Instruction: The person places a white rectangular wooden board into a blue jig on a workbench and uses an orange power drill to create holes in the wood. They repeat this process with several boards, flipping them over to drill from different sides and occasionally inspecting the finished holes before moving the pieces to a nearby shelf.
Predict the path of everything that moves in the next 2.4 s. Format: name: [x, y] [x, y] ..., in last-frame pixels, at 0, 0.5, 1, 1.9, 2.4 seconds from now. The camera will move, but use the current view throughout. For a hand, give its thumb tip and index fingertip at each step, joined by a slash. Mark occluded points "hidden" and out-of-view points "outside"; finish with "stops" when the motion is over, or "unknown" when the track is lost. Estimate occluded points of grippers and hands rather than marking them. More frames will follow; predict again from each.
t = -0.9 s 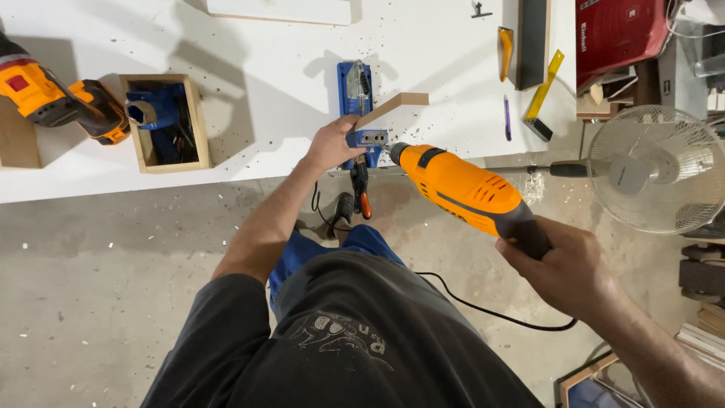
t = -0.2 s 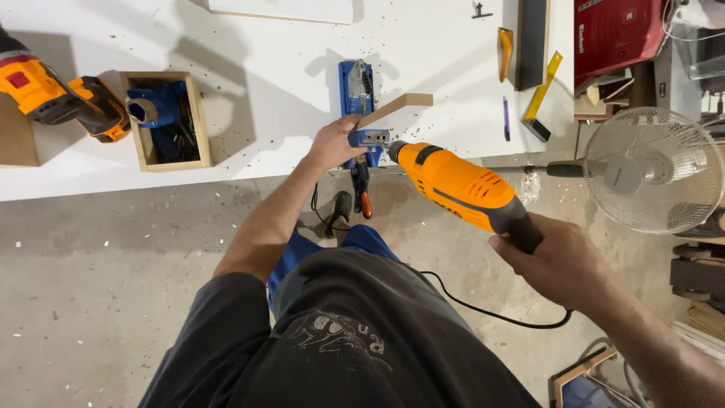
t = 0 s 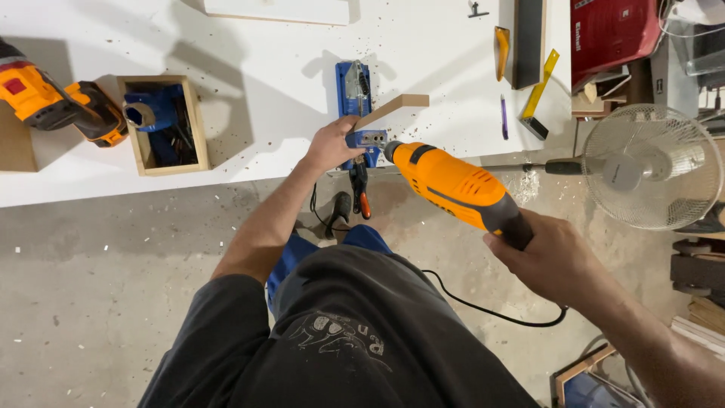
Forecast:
orange corded power drill: [455, 188] [440, 176] [427, 173] [513, 209] [473, 181]
left hand: [365, 152]/[361, 118] [367, 152]/[363, 119] [368, 151]/[364, 123] [364, 148]/[361, 123] [482, 171]/[482, 166]
right hand: [491, 240]/[517, 254] [474, 231]/[495, 235] [460, 222]/[474, 226] [565, 274]/[569, 271] [478, 244]/[489, 219]

